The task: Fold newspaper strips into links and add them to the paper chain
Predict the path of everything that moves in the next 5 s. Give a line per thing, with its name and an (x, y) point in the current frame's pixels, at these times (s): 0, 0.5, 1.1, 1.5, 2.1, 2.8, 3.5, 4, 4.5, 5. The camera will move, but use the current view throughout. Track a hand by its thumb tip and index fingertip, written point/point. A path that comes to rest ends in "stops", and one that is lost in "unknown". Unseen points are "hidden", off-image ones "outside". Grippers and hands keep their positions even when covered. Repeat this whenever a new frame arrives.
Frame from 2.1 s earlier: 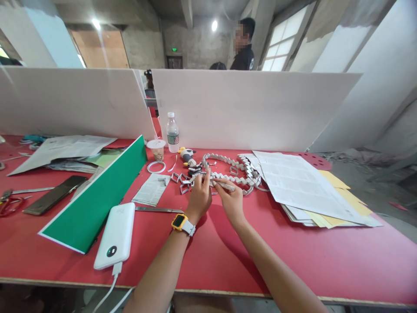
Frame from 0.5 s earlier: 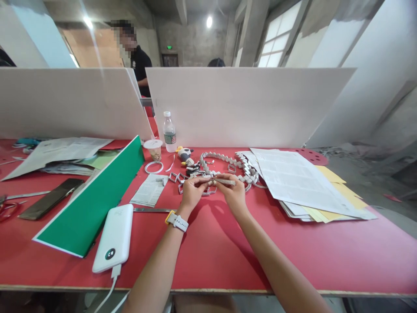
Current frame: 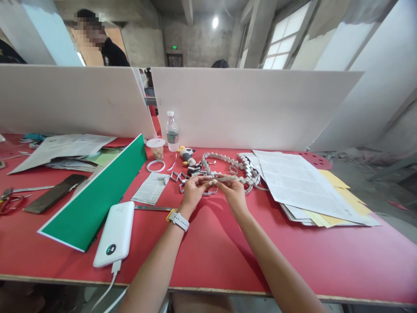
small folded newspaper link: (218, 180) (224, 178) (220, 178) (220, 177) (218, 178) (205, 190) (207, 188) (208, 185) (206, 184) (208, 182)
left hand: (214, 181)/(211, 178) (216, 182)/(214, 181) (214, 182)/(210, 182) (216, 184)/(209, 181) (216, 186)/(203, 183) (209, 180)/(207, 170) (204, 179)/(211, 176) (211, 181)/(210, 174) (208, 178)/(205, 178) (211, 180)/(210, 179)
right hand: (215, 180)/(217, 176) (216, 181)/(220, 175) (211, 181)/(210, 181) (213, 181)/(213, 184) (213, 182)/(215, 187) (204, 194)/(208, 198) (208, 190)/(205, 188) (208, 189)/(203, 185) (206, 190)/(203, 191) (207, 184)/(206, 185)

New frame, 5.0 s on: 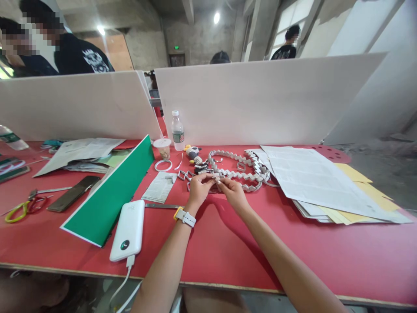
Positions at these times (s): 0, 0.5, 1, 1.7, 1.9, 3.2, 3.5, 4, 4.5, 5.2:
newspaper piece: hidden hidden hidden hidden hidden (170, 174) (174, 164) (213, 230) (216, 242) (218, 236)
newspaper piece: hidden hidden hidden hidden hidden (171, 177) (174, 169) (228, 235) (223, 265) (223, 265)
left hand: (218, 178)/(217, 177) (225, 185)/(226, 178) (216, 176)/(217, 178) (196, 175)/(192, 168) (191, 176)/(187, 168) (168, 178)/(161, 171) (170, 169)/(165, 164) (226, 253)/(232, 258) (207, 256)/(207, 241) (203, 232)/(196, 226)
right hand: (215, 181)/(213, 183) (224, 181)/(221, 175) (218, 179)/(218, 182) (230, 183)/(229, 177) (237, 182)/(234, 182) (237, 178)/(235, 177) (237, 176)/(234, 171) (250, 251)/(239, 252) (246, 247)/(246, 256) (244, 240)/(244, 246)

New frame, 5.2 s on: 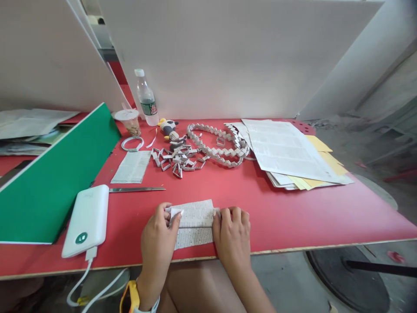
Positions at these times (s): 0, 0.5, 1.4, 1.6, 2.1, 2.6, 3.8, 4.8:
newspaper piece: (193, 214) (195, 214) (196, 215) (194, 218) (195, 219) (192, 220) (182, 225) (189, 219)
left hand: (177, 212)/(170, 207) (177, 211)/(173, 208) (185, 226)/(194, 218) (184, 234)/(193, 230) (180, 230)/(186, 224) (173, 229)/(174, 227) (168, 228)/(166, 217) (178, 226)/(181, 226)
right hand: (218, 215)/(218, 220) (218, 212)/(217, 218) (212, 246)/(205, 224) (215, 239)/(206, 229) (208, 221)/(210, 224) (204, 213)/(211, 215) (188, 236)/(183, 216) (196, 220)/(197, 222)

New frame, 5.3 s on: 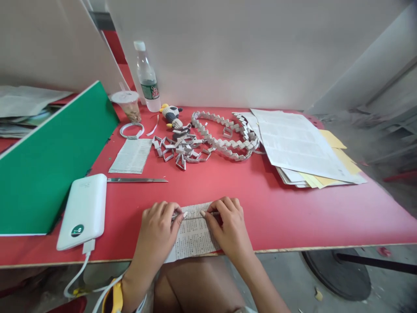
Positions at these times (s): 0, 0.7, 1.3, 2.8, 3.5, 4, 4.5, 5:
newspaper piece: (194, 211) (193, 212) (199, 208) (249, 177) (257, 181) stops
newspaper piece: (193, 239) (193, 239) (193, 239) (196, 234) (189, 218) (202, 227) stops
left hand: (180, 214)/(178, 216) (173, 212)/(169, 214) (168, 212)/(167, 212) (174, 250)/(180, 239) (167, 212)/(152, 198) (179, 217)/(166, 202) (178, 216)/(168, 204) (179, 217)/(171, 203)
right hand: (206, 211)/(210, 215) (211, 206)/(217, 210) (179, 241)/(179, 213) (258, 199)/(256, 185) (210, 204)/(208, 197) (226, 222)/(223, 215) (225, 221)/(220, 216) (190, 263)/(187, 232)

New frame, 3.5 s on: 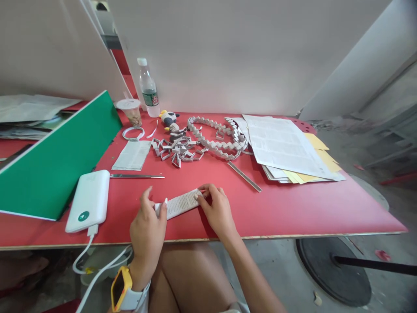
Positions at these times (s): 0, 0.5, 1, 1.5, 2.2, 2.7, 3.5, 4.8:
newspaper piece: (180, 204) (191, 212) (190, 212) (191, 213) (195, 225) (193, 226) stops
left hand: (163, 202)/(150, 190) (173, 207)/(162, 194) (172, 206)/(164, 196) (173, 206)/(166, 194) (176, 245)/(187, 237) (177, 223)/(177, 223) (171, 210)/(172, 209) (164, 211)/(168, 200)
right hand: (200, 196)/(199, 190) (214, 211)/(212, 205) (213, 210)/(209, 206) (181, 244)/(179, 219) (214, 240)/(207, 230) (213, 221)/(215, 227) (213, 216)/(213, 222) (210, 207)/(219, 214)

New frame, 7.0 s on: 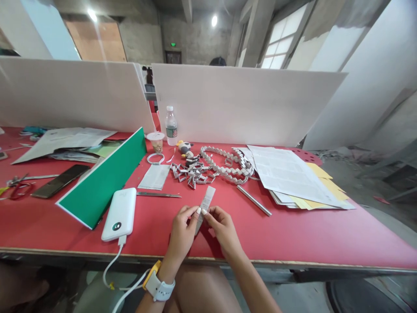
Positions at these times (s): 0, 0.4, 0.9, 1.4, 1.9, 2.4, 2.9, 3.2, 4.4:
newspaper piece: (205, 209) (209, 213) (206, 220) (205, 224) (203, 224) (205, 236) (203, 236) (203, 235) (201, 233)
left hand: (199, 210)/(203, 208) (204, 218)/(206, 220) (199, 223)/(203, 221) (189, 223)/(198, 219) (186, 241)/(200, 232) (187, 249)/(195, 239) (191, 240)/(197, 237) (192, 234)/(195, 233) (182, 230)/(183, 228)
right hand: (204, 210)/(205, 216) (210, 204)/(212, 214) (219, 203)/(219, 211) (210, 246)/(205, 226) (220, 240)/(214, 226) (221, 249)/(214, 236) (212, 238)/(211, 240) (214, 232)/(212, 235) (213, 223)/(222, 230)

